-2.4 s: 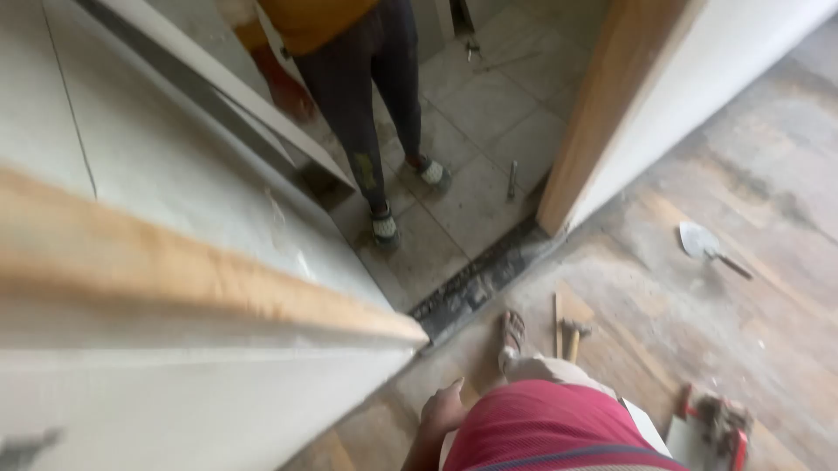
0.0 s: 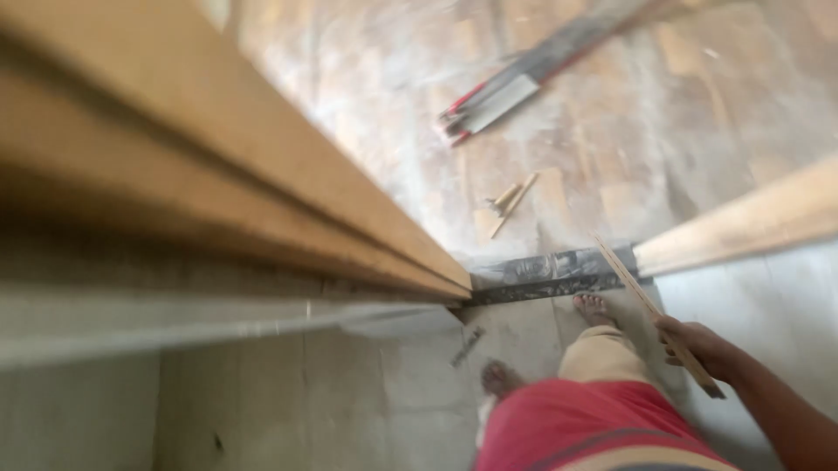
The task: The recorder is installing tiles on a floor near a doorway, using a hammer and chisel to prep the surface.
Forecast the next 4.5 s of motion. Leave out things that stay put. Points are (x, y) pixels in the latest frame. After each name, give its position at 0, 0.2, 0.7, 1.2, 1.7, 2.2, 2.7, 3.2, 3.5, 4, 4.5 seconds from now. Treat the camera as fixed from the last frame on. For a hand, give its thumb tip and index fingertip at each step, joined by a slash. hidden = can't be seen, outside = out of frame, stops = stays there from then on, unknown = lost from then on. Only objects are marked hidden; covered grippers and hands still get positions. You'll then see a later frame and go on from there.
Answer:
cut beige tile strips: (655, 314) (610, 344) (583, 371) (618, 354) (543, 260) (516, 283) (509, 257) (505, 260) (540, 276) stops
dark stone threshold slab: (550, 267) (550, 267) (550, 267) (550, 267) (550, 267) (550, 267) (550, 267) (550, 267) (550, 267) (550, 267) (563, 226)
blue tape measure: hidden hidden hidden hidden hidden hidden hidden (413, 323) (446, 326) stops
left hand: (477, 463)/(479, 459) (474, 400)/(478, 397) (516, 379)/(517, 379) (528, 354)/(528, 357) (505, 332)/(503, 322) (443, 338)/(438, 328) (427, 318)/(417, 304) (436, 305)/(423, 293) (449, 300)/(442, 285) (485, 267)/(477, 251) (489, 233)/(506, 205)
right hand: (657, 323)/(659, 344) (616, 362)/(614, 367) (588, 400)/(589, 392) (645, 389)/(620, 383) (566, 292)/(576, 272) (543, 295)/(535, 268) (536, 271)/(525, 243) (514, 267)/(511, 245) (524, 259)/(522, 242) (565, 243)/(561, 214) (588, 247)/(570, 202)

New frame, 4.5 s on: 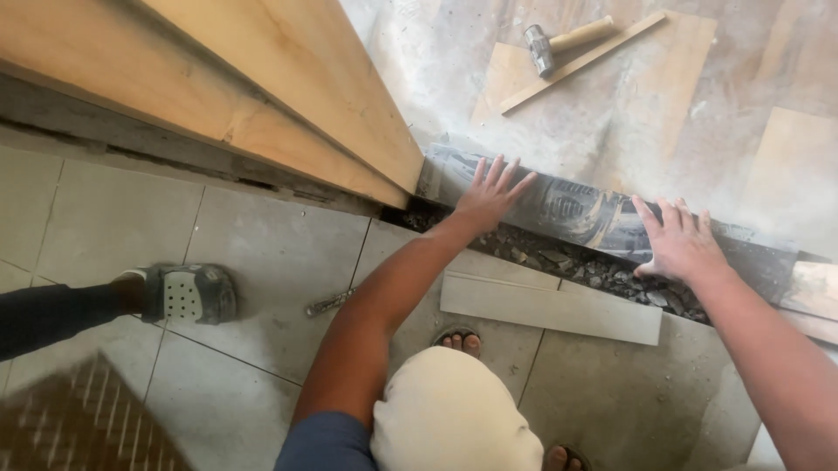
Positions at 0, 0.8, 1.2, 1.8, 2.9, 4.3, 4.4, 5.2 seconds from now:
dark stone threshold slab: (602, 220) (600, 214) (598, 211) (593, 208) (597, 210) (586, 223) (584, 227) (606, 180)
left hand: (492, 204)/(535, 171) (491, 227)/(548, 169) (491, 228)/(545, 166) (488, 230)/(545, 171) (490, 229)/(549, 172) (470, 239)/(529, 182) (468, 242)/(526, 185) (486, 199)/(564, 137)
right hand: (634, 274)/(638, 196) (643, 273)/(642, 195) (643, 271)/(642, 192) (640, 271)/(642, 193) (646, 271)/(646, 192) (626, 291)/(626, 205) (628, 291)/(625, 207) (660, 267)/(664, 173)

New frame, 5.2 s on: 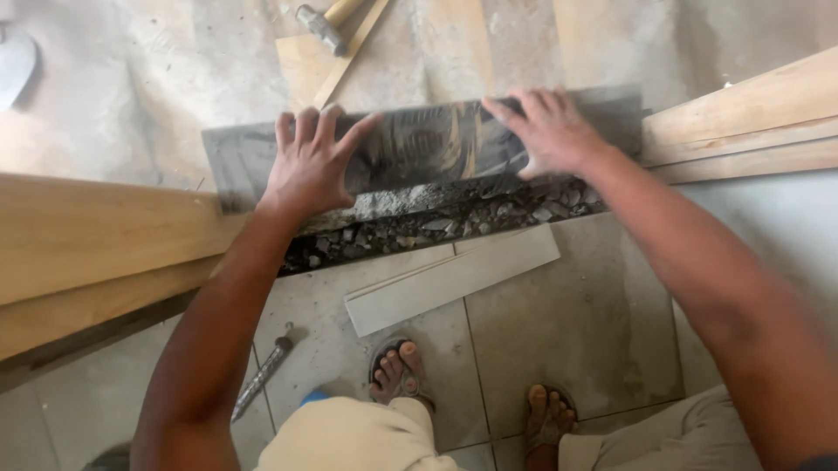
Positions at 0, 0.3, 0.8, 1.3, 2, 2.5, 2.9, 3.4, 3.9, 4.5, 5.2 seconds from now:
dark stone threshold slab: (427, 144) (439, 100) (467, 91) (471, 94) (443, 110) (416, 135) stops
left hand: (344, 212)/(376, 119) (343, 169)/(365, 78) (355, 152)/(373, 74) (354, 162)/(366, 85) (136, 411)/(121, 385) unknown
right hand: (526, 189)/(482, 106) (517, 141)/(473, 53) (510, 134)/(468, 60) (503, 138)/(461, 67) (489, 141)/(452, 79) (420, 135)/(393, 132) (406, 198)/(360, 201) (353, 212)/(320, 209) (354, 207)/(348, 207) (332, 203)/(305, 194) (349, 213)/(351, 216)

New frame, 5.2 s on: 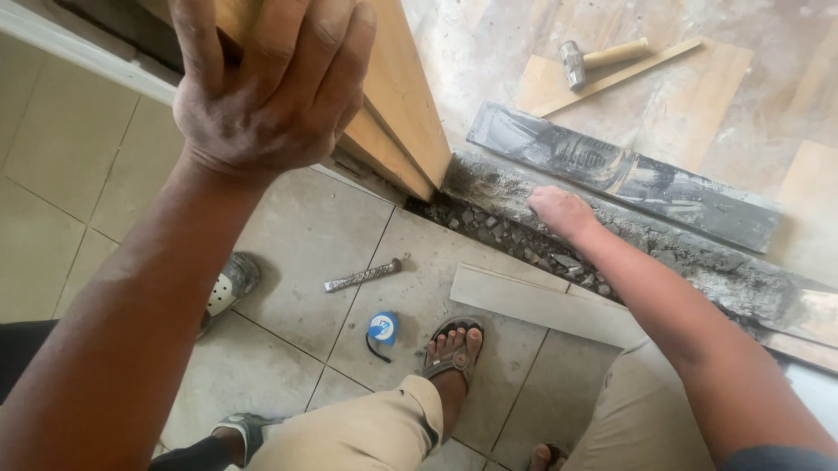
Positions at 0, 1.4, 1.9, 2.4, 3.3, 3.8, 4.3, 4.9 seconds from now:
wooden-handled hammer: (596, 59) (596, 59) (596, 59) (596, 59) (596, 59) (643, 70) (635, 88) (528, 238)
left hand: (307, 50)/(334, 14) (335, 100)/(334, 67) (464, 161)/(438, 119) (480, 217)/(470, 167) (370, 194)/(366, 127) unknown
right hand: (536, 206)/(534, 209) (550, 194)/(548, 174) unknown

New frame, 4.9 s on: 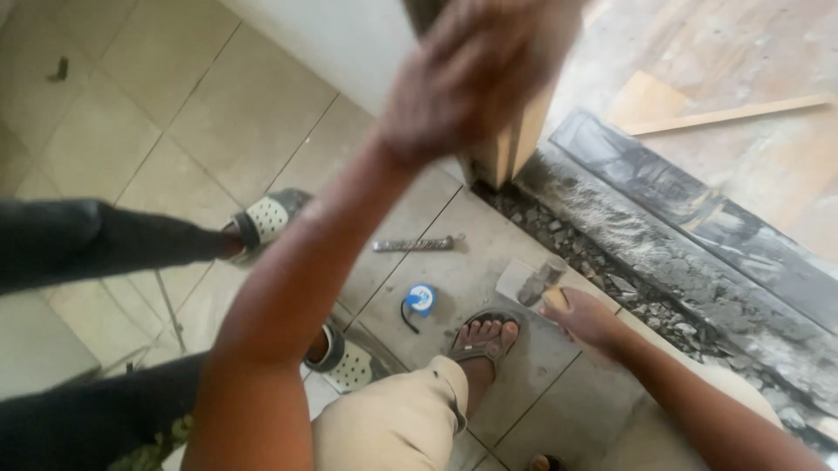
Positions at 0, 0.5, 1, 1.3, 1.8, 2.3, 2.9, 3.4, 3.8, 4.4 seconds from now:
wooden-handled hammer: (554, 297) (616, 344) (642, 360) (647, 364) (633, 320) (574, 215) (570, 191) (564, 197) (600, 193) (595, 252)
steel chisel: (412, 245) (408, 252) (525, 228) (554, 185) (549, 186) (540, 193) (539, 192) (536, 193) (542, 191) (479, 227)
left hand: (501, 75)/(524, 61) (421, 264)/(424, 248) (532, 229)/(527, 218) (563, 191)/(556, 178) (555, 195)/(552, 180) (543, 200)/(545, 184) (552, 202)/(544, 187) (554, 201)/(552, 178) (554, 201)/(550, 184) (495, 226)/(489, 218)
right hand: (542, 309)/(554, 315) (595, 341)/(609, 355) (617, 359)/(627, 372) (624, 368)/(637, 385) (624, 333)/(622, 351) (561, 234)/(573, 226) (572, 209)/(575, 210) (573, 210)/(576, 211) (583, 214)/(584, 212) (599, 278)/(598, 288)

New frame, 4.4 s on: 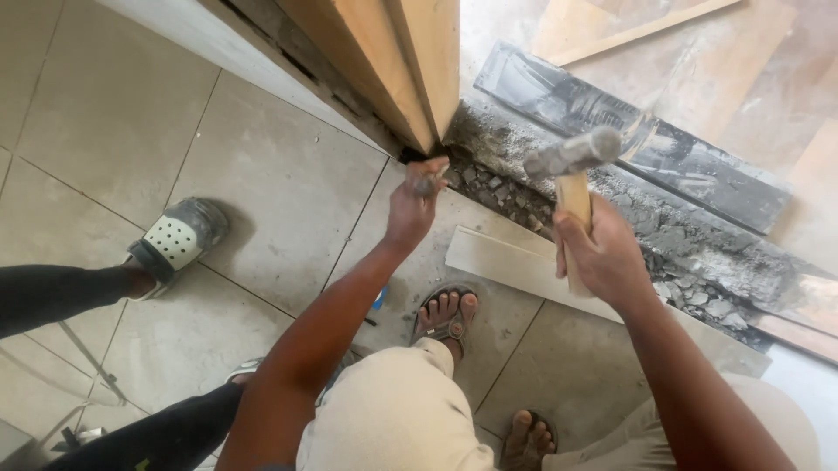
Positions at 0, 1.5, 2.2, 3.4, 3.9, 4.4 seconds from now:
wooden-handled hammer: (572, 186) (492, 187) (481, 194) (459, 206) (476, 175) (487, 159)
steel chisel: (427, 182) (454, 144) (445, 139) (451, 145) (449, 139) (451, 135)
left hand: (442, 177)/(434, 170) (456, 142)/(466, 135) (443, 144)/(454, 129) (445, 146)/(458, 130) (450, 141)/(461, 129) (441, 140)/(454, 120)
right hand: (561, 211)/(559, 221) (479, 206)/(490, 194) (476, 214)/(495, 198) (454, 231)/(461, 207) (461, 207)/(476, 183) (473, 183)/(482, 192)

